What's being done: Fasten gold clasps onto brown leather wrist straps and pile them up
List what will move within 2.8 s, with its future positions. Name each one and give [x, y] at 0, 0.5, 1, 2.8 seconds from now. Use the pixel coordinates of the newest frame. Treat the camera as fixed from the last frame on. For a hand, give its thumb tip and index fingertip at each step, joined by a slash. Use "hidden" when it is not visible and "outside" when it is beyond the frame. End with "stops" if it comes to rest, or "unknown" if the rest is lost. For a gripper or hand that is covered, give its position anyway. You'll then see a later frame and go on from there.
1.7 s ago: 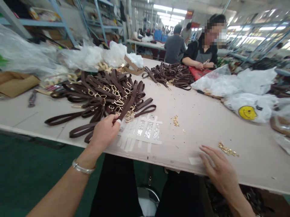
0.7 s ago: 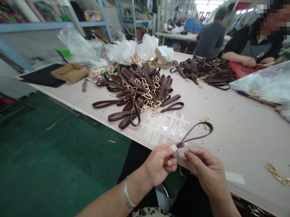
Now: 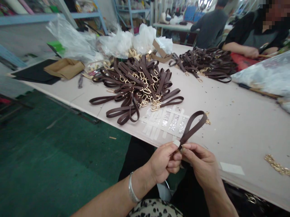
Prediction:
brown leather wrist strap with gold clasp: [191, 129] [205, 137] [191, 137] [188, 133]
left hand: [182, 145]/[179, 151] [186, 147]/[188, 154] [193, 154]/[189, 148] [188, 148]/[182, 146]
right hand: [183, 150]/[183, 148] [187, 151]/[193, 152] [272, 167]/[271, 161] [233, 148]/[230, 144]

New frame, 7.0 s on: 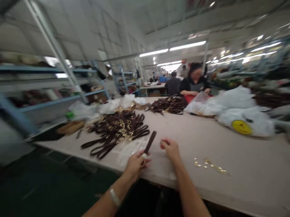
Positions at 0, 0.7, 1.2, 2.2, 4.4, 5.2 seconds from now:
brown leather wrist strap with gold clasp: [150, 145] [157, 151] [156, 156] [148, 156] hidden hidden
brown leather wrist strap with gold clasp: [142, 134] [142, 134] [142, 134] [142, 134] [142, 131] [145, 147]
left hand: [153, 147]/[154, 145] [151, 168]/[155, 160] [147, 170]/[153, 163] [141, 167]/[145, 161] [129, 140]/[132, 139] [133, 157]/[137, 153]
right hand: [158, 142]/[157, 144] [153, 165]/[154, 165] [152, 167]/[156, 166] [186, 159]/[190, 158] [180, 165]/[184, 161] [155, 149]/[158, 148]

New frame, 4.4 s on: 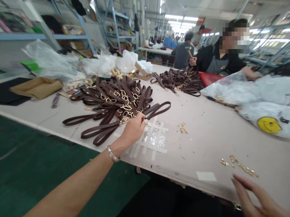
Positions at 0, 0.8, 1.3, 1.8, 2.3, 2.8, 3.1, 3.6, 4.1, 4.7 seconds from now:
brown leather wrist strap with gold clasp: [157, 110] [162, 132] [175, 140] [180, 152] [185, 160] [176, 151] [183, 150] [186, 152] [187, 152] [188, 153]
left hand: [144, 123]/[147, 120] [157, 150]/[161, 143] [166, 159]/[173, 150] [163, 171]/[173, 163] [173, 176]/[180, 169] [168, 164]/[170, 160] [178, 174]/[177, 166] [174, 171]/[176, 167] [170, 173]/[177, 169] [175, 177]/[181, 171]
right hand: [221, 168]/[222, 162] [182, 140]/[183, 137] [170, 159]/[171, 155] [169, 171]/[169, 172] [181, 178]/[183, 170] [236, 167]/[231, 162] [234, 166]/[234, 163] [178, 171]/[177, 169] [178, 172]/[180, 169] [183, 176]/[186, 175]

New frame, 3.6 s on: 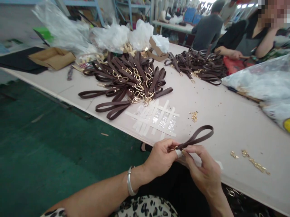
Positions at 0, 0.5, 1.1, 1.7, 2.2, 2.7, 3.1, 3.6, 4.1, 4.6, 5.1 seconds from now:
brown leather wrist strap with gold clasp: [196, 137] [197, 138] [197, 139] [207, 140] hidden hidden hidden hidden hidden hidden hidden
brown leather wrist strap with gold clasp: [110, 106] [110, 106] [110, 106] [110, 106] [100, 106] [113, 102] [137, 131] [146, 133] [154, 138] [164, 135] [168, 139]
left hand: [182, 152]/[184, 149] [178, 153]/[185, 151] [183, 157]/[190, 153] [185, 160]/[190, 156] [128, 101]/[128, 98] [127, 99]/[130, 94] [149, 112]/[152, 117] [153, 128]/[156, 128] [163, 131]/[164, 129] [168, 136]/[175, 129] [170, 141]/[179, 134]
right hand: [187, 153]/[186, 151] [186, 154]/[189, 151] [190, 158]/[194, 157] [189, 156]/[197, 150] unknown

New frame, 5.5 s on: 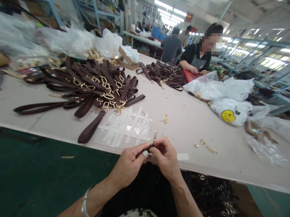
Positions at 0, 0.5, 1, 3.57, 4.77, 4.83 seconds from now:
brown leather wrist strap with gold clasp: [91, 128] [91, 128] [91, 128] [103, 116] [123, 162] [125, 163]
left hand: [148, 153]/[155, 144] [150, 151]/[154, 145] [154, 159]/[155, 150] [104, 117]/[107, 114] [135, 141]/[142, 138] [137, 142]/[144, 139]
right hand: [150, 148]/[154, 146] [200, 146]/[198, 142] [183, 151]/[186, 147] [190, 156]/[190, 152] [150, 139]/[152, 137] [148, 142]/[149, 140]

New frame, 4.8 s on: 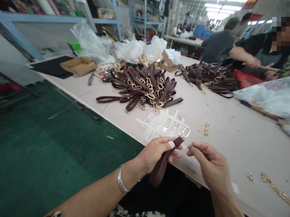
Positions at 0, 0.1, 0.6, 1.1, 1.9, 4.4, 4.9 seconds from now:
brown leather wrist strap with gold clasp: [164, 162] [166, 163] [168, 170] [180, 169] hidden hidden hidden
left hand: [177, 144]/[182, 143] [179, 146]/[185, 144] [182, 155]/[189, 151] [187, 162]/[192, 159] unknown
right hand: [192, 147]/[191, 145] [189, 150]/[188, 148] [187, 156]/[185, 156] [194, 163]/[196, 165] [250, 173]/[245, 172] unknown

